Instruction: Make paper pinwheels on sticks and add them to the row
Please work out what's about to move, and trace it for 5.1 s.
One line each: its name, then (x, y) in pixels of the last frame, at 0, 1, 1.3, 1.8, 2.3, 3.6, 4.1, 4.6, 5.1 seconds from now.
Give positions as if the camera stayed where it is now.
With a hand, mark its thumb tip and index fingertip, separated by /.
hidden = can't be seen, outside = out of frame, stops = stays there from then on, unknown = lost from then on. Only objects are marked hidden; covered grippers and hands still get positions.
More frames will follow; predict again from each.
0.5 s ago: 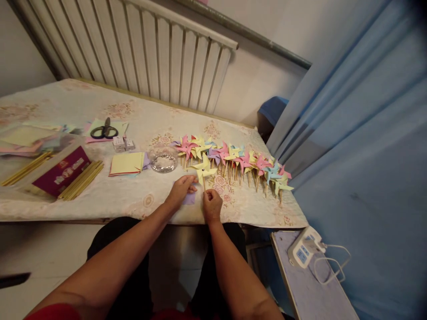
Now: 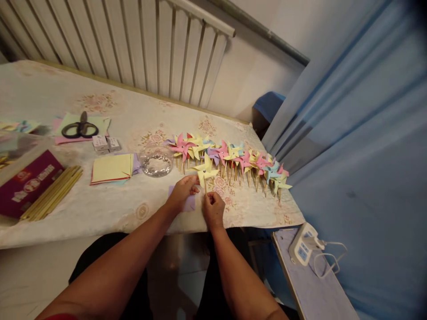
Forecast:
left hand: (198, 176)/(199, 181) (199, 173)/(198, 179) (200, 176)/(200, 180) (205, 185)/(201, 187) (202, 187)/(200, 188) (204, 188)/(201, 189) (172, 192)/(172, 195) (159, 200)/(160, 201) (160, 200)/(159, 200)

